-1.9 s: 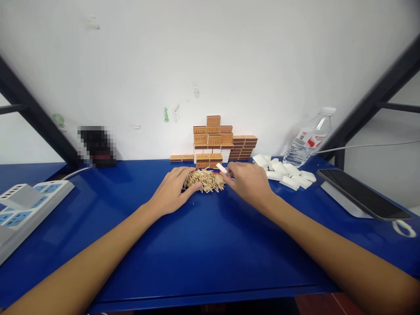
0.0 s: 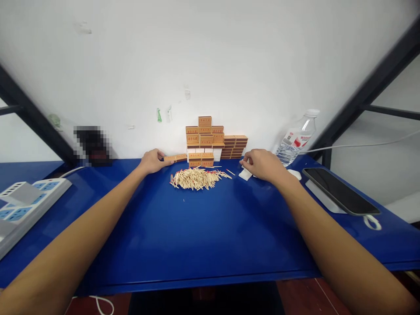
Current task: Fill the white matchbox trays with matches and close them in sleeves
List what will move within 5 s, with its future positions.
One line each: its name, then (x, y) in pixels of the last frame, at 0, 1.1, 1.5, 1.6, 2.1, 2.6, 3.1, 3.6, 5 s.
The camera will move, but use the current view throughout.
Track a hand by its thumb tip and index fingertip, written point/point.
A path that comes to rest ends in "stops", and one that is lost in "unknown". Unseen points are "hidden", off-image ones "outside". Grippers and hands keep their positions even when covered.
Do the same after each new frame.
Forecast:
orange matchbox sleeve: (169, 159) (189, 172) (190, 174) (191, 176) (191, 181) (201, 176) (206, 174) (205, 175) (256, 154)
white matchbox tray: hidden hidden hidden hidden (180, 183) (191, 178) stops
left hand: (173, 163)/(164, 158) (190, 179)/(186, 169) (193, 182)/(190, 171) (194, 183)/(191, 171) (199, 189)/(194, 171) (194, 186)/(189, 174) (194, 185)/(190, 172) (194, 186)/(190, 176) (192, 185)/(190, 169)
right hand: (242, 162)/(246, 164) (211, 163)/(210, 167) (206, 166)/(206, 172) (202, 170)/(202, 175) (195, 179)/(198, 186) (205, 173)/(207, 179) (211, 170)/(213, 175) (208, 171)/(209, 175) (259, 152)/(263, 156)

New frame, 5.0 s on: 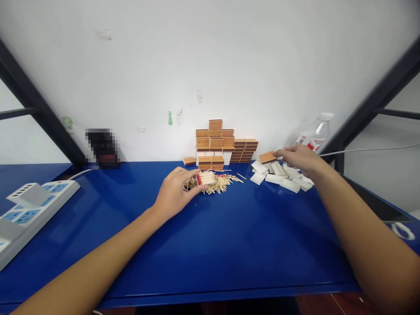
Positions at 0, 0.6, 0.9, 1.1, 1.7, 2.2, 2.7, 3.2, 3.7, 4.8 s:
orange matchbox sleeve: (268, 157) (256, 146) (246, 136) (240, 137) stops
white matchbox tray: (206, 179) (206, 178) (204, 178) (203, 177) (207, 180) (222, 169) (221, 161) (269, 164) hidden hidden
orange matchbox sleeve: (190, 161) (190, 161) (190, 161) (190, 161) (190, 161) (190, 161) (190, 161) (190, 161) (190, 161) (209, 172)
left hand: (206, 187)/(203, 171) (204, 186)/(198, 175) (202, 186)/(198, 174) (202, 186)/(197, 175) (204, 187)/(203, 174) (196, 178)/(194, 170) (193, 175)/(192, 169) (191, 175)/(192, 170) (185, 165)/(182, 162) (206, 182)/(204, 170)
right hand: (272, 155)/(276, 159) (262, 145)/(262, 148) (250, 135)/(253, 135) (242, 138)/(248, 137) (209, 173)/(217, 188) (223, 169)/(228, 175) (225, 165)/(227, 166) (264, 160)/(270, 167) (251, 165)/(254, 170) (229, 160)/(227, 165)

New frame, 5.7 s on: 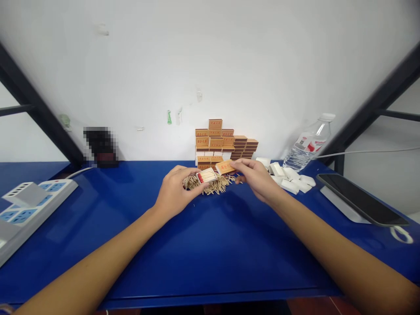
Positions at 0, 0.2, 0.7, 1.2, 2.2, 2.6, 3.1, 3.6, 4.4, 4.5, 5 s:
orange matchbox sleeve: (225, 167) (255, 140) stops
white matchbox tray: (207, 176) (206, 176) (207, 177) (206, 175) (210, 180) (222, 169) (225, 167) (243, 139) (277, 168) hidden hidden
left hand: (206, 184)/(203, 173) (205, 183)/(202, 172) (206, 185)/(202, 171) (207, 184)/(202, 171) (207, 187)/(206, 175) (205, 182)/(203, 169) (182, 164)/(180, 160) (182, 165)/(180, 162) (183, 167)/(182, 164) (183, 167)/(182, 164) (183, 170)/(183, 168)
right hand: (229, 162)/(232, 168) (257, 138)/(259, 145) (259, 133)/(261, 141) (258, 133)/(256, 149) (215, 169)/(221, 182) (225, 162)/(231, 175) (227, 167)/(229, 171) (249, 146)/(246, 143) (275, 154)/(278, 158) (266, 155)/(268, 159) (239, 173)/(243, 177)

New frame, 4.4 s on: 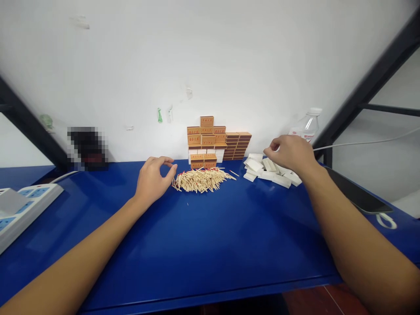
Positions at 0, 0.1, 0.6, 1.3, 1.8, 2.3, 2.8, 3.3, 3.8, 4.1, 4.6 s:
white matchbox tray: hidden hidden hidden hidden hidden hidden hidden (249, 162) (212, 205) (216, 206) (216, 205)
left hand: (175, 166)/(174, 163) (175, 167)/(175, 163) (176, 169)/(176, 167) (177, 171)/(178, 169) (175, 170)/(170, 178) (175, 176)/(173, 178) (174, 175)/(176, 177) (170, 169)/(169, 173) (217, 215)/(207, 199) (213, 215)/(206, 204) (213, 213)/(206, 204)
right hand: (267, 150)/(270, 154) (258, 152)/(260, 155) (233, 171)/(236, 175) (229, 170)/(224, 174) (233, 168)/(232, 171) (230, 171)/(231, 176) (231, 173)/(228, 174) (250, 164)/(255, 167) (215, 208)/(220, 208) (210, 172)/(216, 173) (218, 167)/(219, 170)

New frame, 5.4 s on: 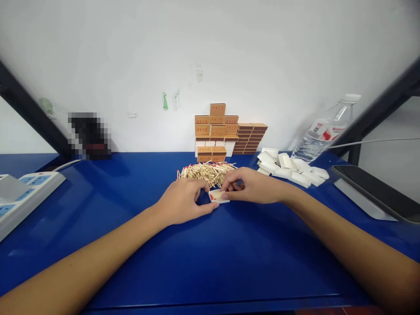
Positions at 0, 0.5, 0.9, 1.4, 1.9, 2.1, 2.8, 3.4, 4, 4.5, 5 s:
white matchbox tray: (219, 197) (220, 198) (220, 198) (220, 198) (220, 199) (220, 199) (221, 199) (225, 209) (228, 208) (228, 206) (221, 197)
small bunch of red-tipped matches: (217, 196) (219, 198) (219, 199) (219, 199) (219, 200) (219, 201) (220, 202) (225, 211) (227, 210) (227, 209) (221, 199)
small bunch of red-tipped matches: hidden hidden hidden hidden hidden hidden hidden hidden hidden (226, 166) (222, 186)
left hand: (217, 205)/(207, 197) (217, 207)/(208, 198) (217, 207)/(208, 198) (217, 207)/(208, 198) (218, 208)/(207, 199) (217, 208)/(207, 200) (217, 208)/(208, 200) (220, 218)/(213, 208) (224, 217)/(216, 206) (224, 215)/(216, 204) (217, 205)/(209, 198)
right hand: (221, 198)/(224, 198) (223, 195)/(223, 197) (223, 199)/(226, 201) (223, 197)/(224, 201) (224, 197)/(220, 201) (224, 200)/(223, 203) (223, 187)/(223, 189) (224, 181)/(224, 183) (221, 170)/(223, 170) (224, 166)/(227, 171) (225, 188)/(229, 191)

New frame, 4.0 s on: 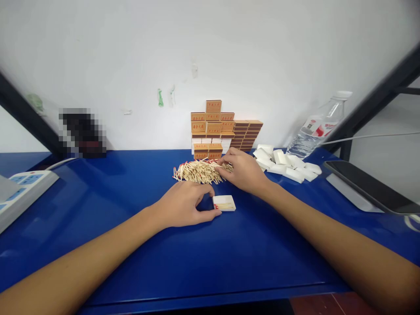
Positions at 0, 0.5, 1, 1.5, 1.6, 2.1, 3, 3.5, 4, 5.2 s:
white matchbox tray: (224, 204) (224, 202) (217, 193) stops
small bunch of red-tipped matches: (223, 206) (223, 205) (217, 196) hidden hidden hidden hidden hidden hidden hidden
small bunch of red-tipped matches: hidden (222, 163) (218, 183) (213, 190) (213, 190) (214, 192) stops
left hand: (220, 213)/(212, 202) (220, 211)/(212, 200) (213, 201)/(206, 194) (214, 203)/(205, 196) (214, 202)/(205, 196) (214, 203)/(204, 197) (215, 203)/(205, 197) (215, 203)/(202, 199) (215, 203)/(202, 199) (215, 204)/(205, 197)
right hand: (217, 167)/(220, 167) (220, 163)/(223, 168) (221, 184)/(225, 187) (217, 194)/(221, 194) (218, 195)/(220, 193) (218, 192)/(218, 191) (215, 196)/(215, 195) (213, 198)/(214, 196) (215, 196)/(214, 196) (219, 196)/(227, 198)

